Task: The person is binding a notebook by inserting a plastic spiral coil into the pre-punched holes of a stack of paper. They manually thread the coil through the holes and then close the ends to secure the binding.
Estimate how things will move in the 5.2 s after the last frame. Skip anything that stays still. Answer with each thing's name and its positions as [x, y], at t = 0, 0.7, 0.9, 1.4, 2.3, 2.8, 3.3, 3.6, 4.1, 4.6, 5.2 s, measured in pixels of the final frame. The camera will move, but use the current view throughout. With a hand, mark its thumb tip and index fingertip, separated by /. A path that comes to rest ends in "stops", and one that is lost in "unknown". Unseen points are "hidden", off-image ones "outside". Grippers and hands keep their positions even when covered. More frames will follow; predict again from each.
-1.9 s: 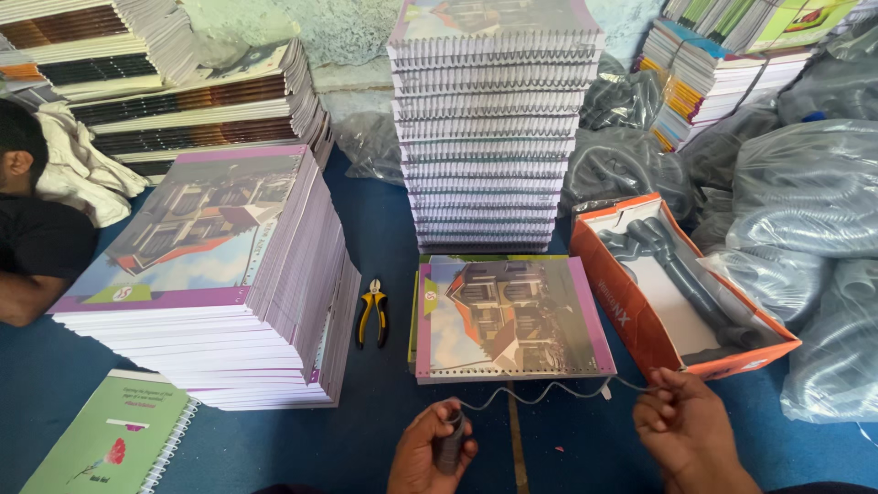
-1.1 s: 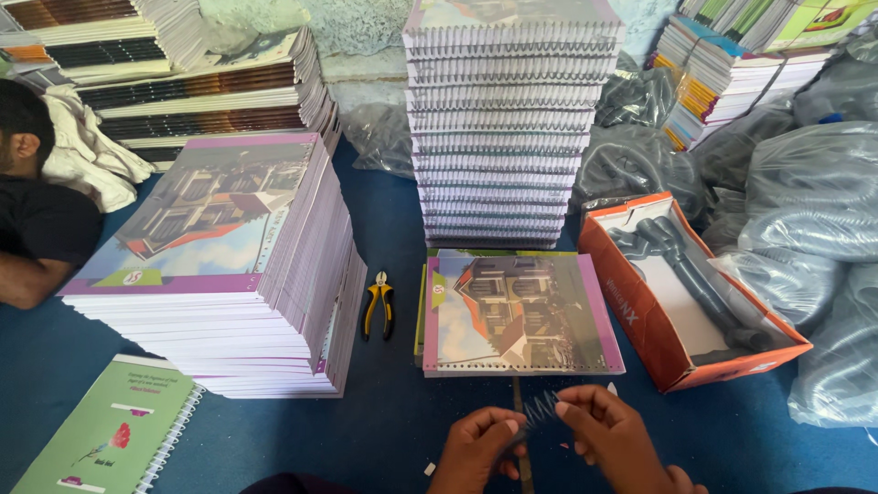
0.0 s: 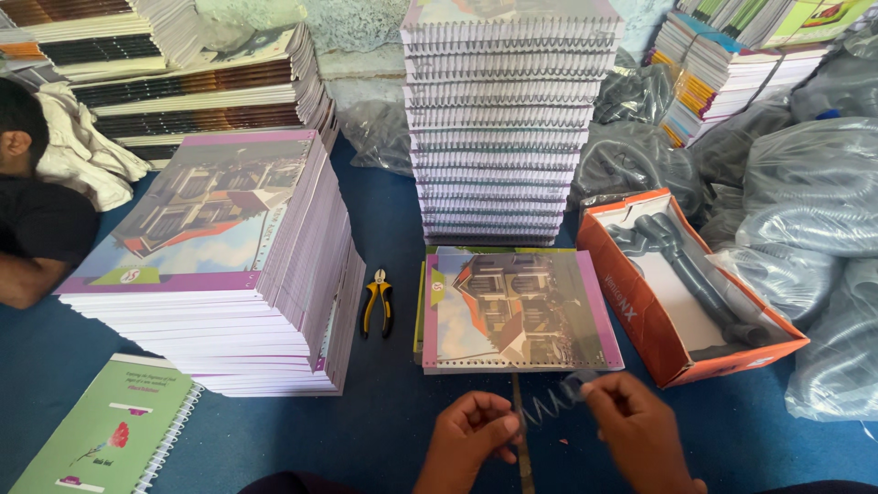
grey plastic spiral coil: [546, 405] [554, 386] [554, 387] [538, 407] [536, 405] [547, 409] [571, 392] [569, 398] [538, 412] [524, 405] [566, 378]
left hand: [510, 420]/[507, 408] [420, 411]/[433, 409] [406, 412]/[418, 405] [506, 409]/[501, 408] [515, 411]/[509, 411] [509, 417]/[505, 408] [443, 395]/[447, 393] [453, 399]/[459, 399] [514, 421]/[515, 409] [521, 421]/[510, 402] [459, 393]/[464, 381]
right hand: [590, 394]/[588, 397] [691, 361]/[701, 376] [694, 360]/[704, 373] [564, 406]/[570, 412] [538, 435]/[531, 412] [570, 409]/[572, 412] [663, 373]/[661, 382] [635, 387]/[633, 396] [553, 413]/[555, 420] [539, 433]/[538, 416] [653, 372]/[646, 382]

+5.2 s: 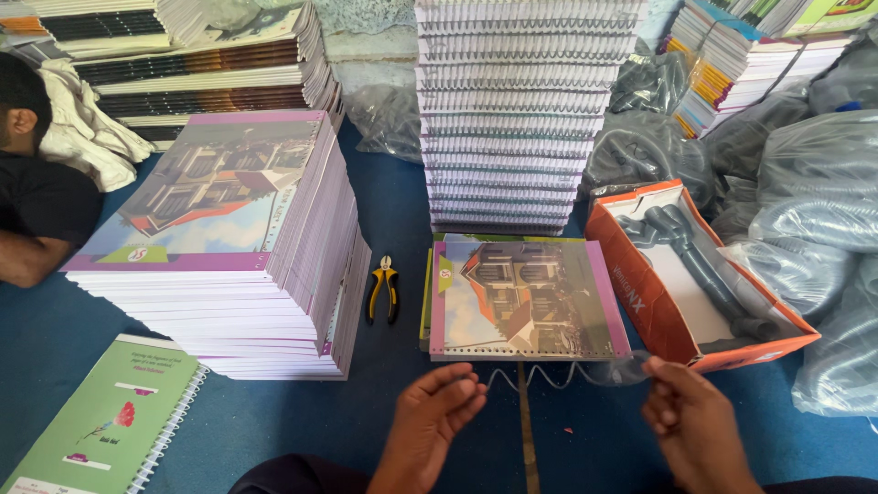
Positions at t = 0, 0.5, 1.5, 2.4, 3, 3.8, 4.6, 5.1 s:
grey plastic spiral coil: [573, 370] [582, 367] [538, 401] [582, 364] [556, 401] [539, 407] [546, 401] [559, 369]
left hand: [465, 383]/[471, 371] [427, 373]/[433, 361] [534, 423]/[524, 398] [431, 370]/[433, 358] [502, 406]/[502, 397] [534, 425]/[525, 400] [533, 418]/[533, 416] [398, 369]/[402, 370]
right hand: [661, 366]/[654, 376] [692, 357]/[703, 376] [548, 417]/[543, 407] [686, 359]/[688, 369] [591, 392]/[597, 413] [549, 419]/[545, 416] [561, 411]/[564, 419] [657, 367]/[652, 378]

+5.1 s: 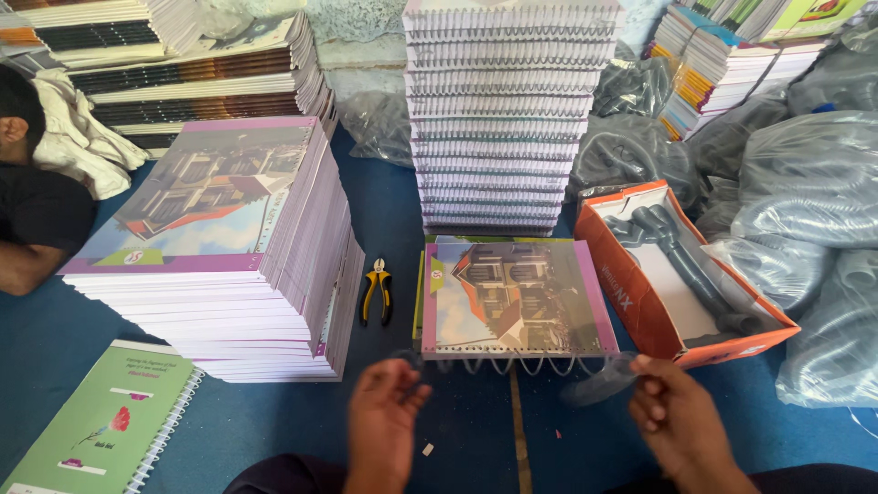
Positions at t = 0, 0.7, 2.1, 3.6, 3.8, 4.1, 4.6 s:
grey plastic spiral coil: [549, 365] [515, 366] [513, 395] [428, 387] [418, 383] [416, 393] [425, 406]
left hand: [392, 368]/[396, 368] [262, 390]/[272, 385] [497, 399]/[483, 382] [417, 396]/[421, 378] [409, 393]/[414, 373] [433, 403]/[435, 383] [438, 418]/[428, 400]
right hand: [645, 362]/[640, 372] [741, 353]/[741, 363] [520, 437]/[519, 434] [458, 390]/[466, 389] [444, 394]/[439, 392] [450, 399]/[441, 405] [475, 392]/[466, 409]

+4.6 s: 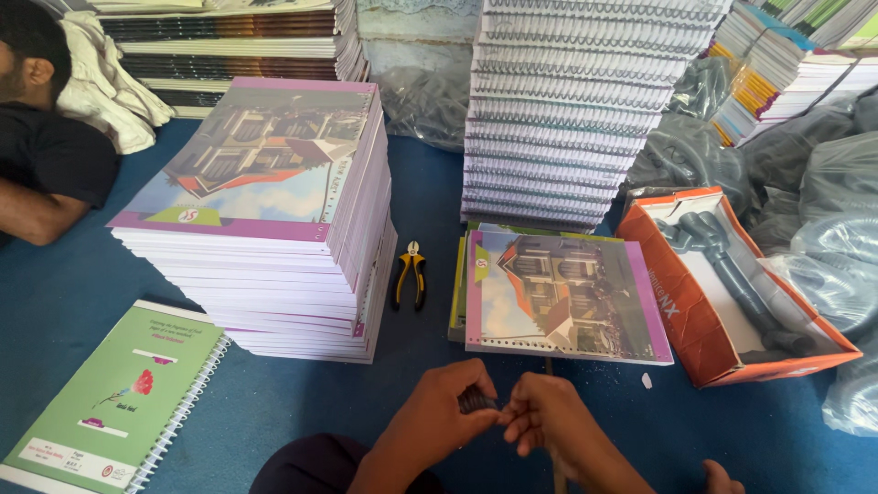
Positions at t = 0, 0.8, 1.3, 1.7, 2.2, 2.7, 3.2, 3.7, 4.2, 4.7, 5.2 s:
grey plastic spiral coil: [475, 401] [463, 376] [436, 372] [435, 372] [435, 375] [434, 376] [431, 384] [432, 384] [421, 391] [438, 352] [436, 347]
left hand: [495, 416]/[484, 396] [482, 386]/[478, 357] [456, 347]/[458, 337] [456, 339]/[457, 334] [459, 341]/[465, 325] [459, 338]/[458, 330] [456, 331]/[466, 354] [462, 335]/[468, 343] [453, 331]/[448, 335] [445, 347]/[440, 324] [447, 359]/[445, 331]
right hand: [523, 390]/[513, 407] [509, 377]/[497, 387] [470, 358]/[460, 362] [470, 350]/[460, 357] [471, 353]/[463, 360] [472, 350]/[464, 355] [471, 350]/[462, 354] [476, 343]/[467, 357] [466, 353]/[465, 354] stops

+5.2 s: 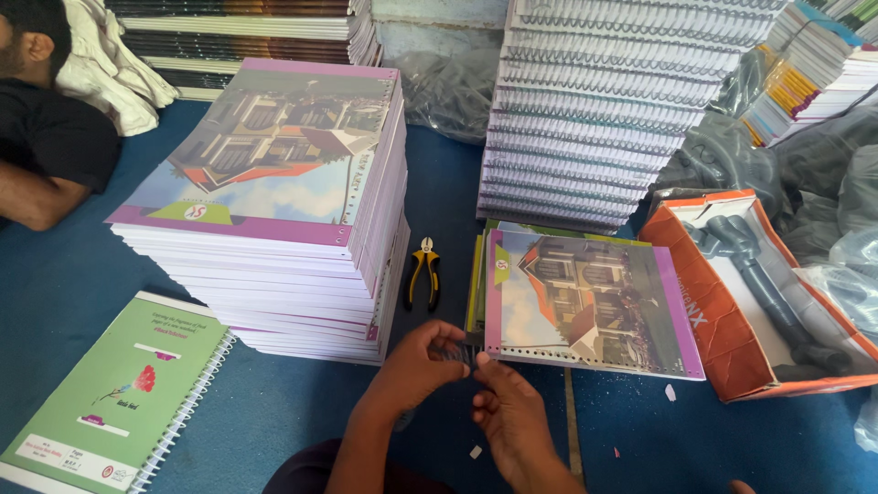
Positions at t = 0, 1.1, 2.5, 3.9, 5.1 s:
left hand: [466, 370]/[463, 339] [470, 351]/[468, 341] [468, 359]/[461, 336] [476, 357]/[468, 339] [467, 369]/[464, 341]
right hand: [485, 359]/[482, 371] [500, 353]/[477, 370] [497, 355]/[482, 362] [507, 350]/[485, 370] [514, 353]/[489, 358]

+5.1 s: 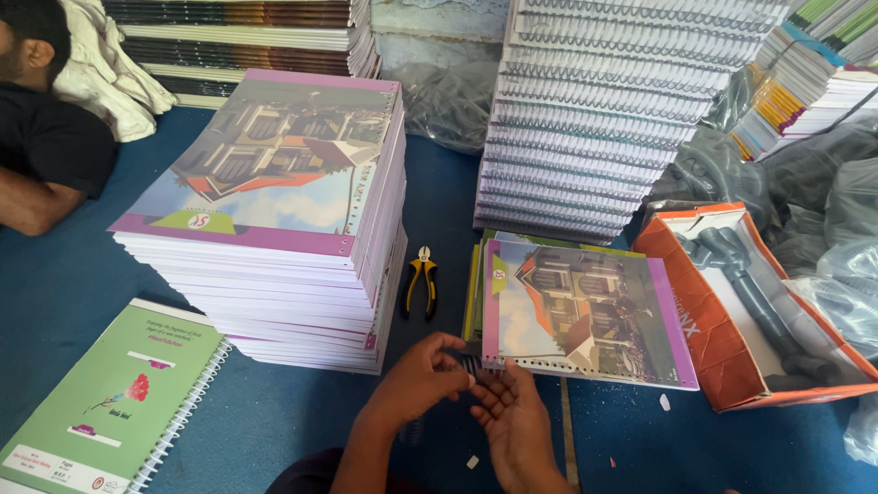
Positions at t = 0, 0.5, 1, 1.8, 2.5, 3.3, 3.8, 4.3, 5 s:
grey plastic spiral coil: [464, 366] [465, 367] [464, 370] [482, 374] [474, 373] [464, 375] [465, 372] [459, 370] [465, 363]
left hand: [468, 378]/[465, 350] [468, 388]/[468, 352] [469, 390]/[468, 355] [476, 367]/[471, 375] [477, 358]/[472, 365] [470, 353]/[464, 361] [473, 352]/[467, 352] [479, 386]/[471, 348] [482, 374]/[470, 338]
right hand: [514, 362]/[489, 367] [508, 361]/[485, 373] [508, 376]/[502, 375] [512, 364]/[501, 379] [515, 353]/[487, 386] [499, 369]/[495, 371] [513, 370]/[496, 368] [511, 363]/[495, 377] [523, 350]/[496, 378]

